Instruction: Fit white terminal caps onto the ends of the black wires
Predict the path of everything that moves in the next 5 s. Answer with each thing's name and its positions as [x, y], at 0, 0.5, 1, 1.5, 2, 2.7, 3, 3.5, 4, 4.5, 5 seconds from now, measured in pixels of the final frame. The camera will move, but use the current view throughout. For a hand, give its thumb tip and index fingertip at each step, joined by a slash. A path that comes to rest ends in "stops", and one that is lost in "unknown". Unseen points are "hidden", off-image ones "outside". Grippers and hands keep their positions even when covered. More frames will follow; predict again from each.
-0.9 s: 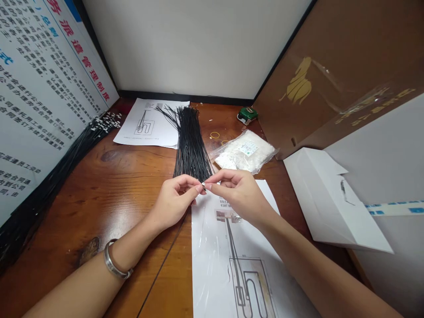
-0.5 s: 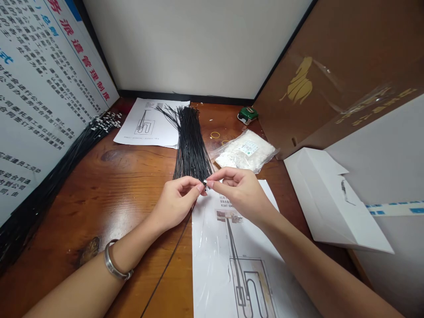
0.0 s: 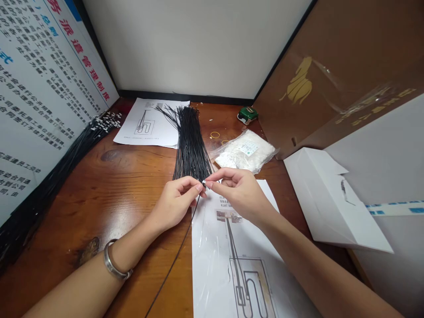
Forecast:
single black wire: [180, 251] [174, 251] [175, 251] [172, 251] [182, 250] [185, 250] [184, 250] [190, 249] [198, 226] [189, 250] hidden
small white terminal cap: [204, 183] [202, 183] [203, 182] [204, 182] [203, 184] [203, 185] [203, 185] [208, 177] [244, 148] hidden hidden
left hand: [203, 187]/[204, 195] [199, 181]/[200, 197] [200, 182]/[202, 197] [204, 187]/[201, 202] [205, 187]/[203, 198] [205, 189]/[207, 200] [205, 188]/[206, 199] [207, 192]/[205, 199] [211, 203]/[210, 201] [202, 184]/[199, 182] [85, 162]/[96, 157]
right hand: [206, 182]/[206, 185] [204, 183]/[205, 186] [205, 182]/[206, 184] [205, 182]/[207, 183] [205, 183]/[207, 187] [206, 186]/[206, 190] [206, 186]/[205, 191] [210, 179]/[209, 181] [249, 147]/[249, 146] [245, 170]/[237, 167] [243, 168]/[236, 164]

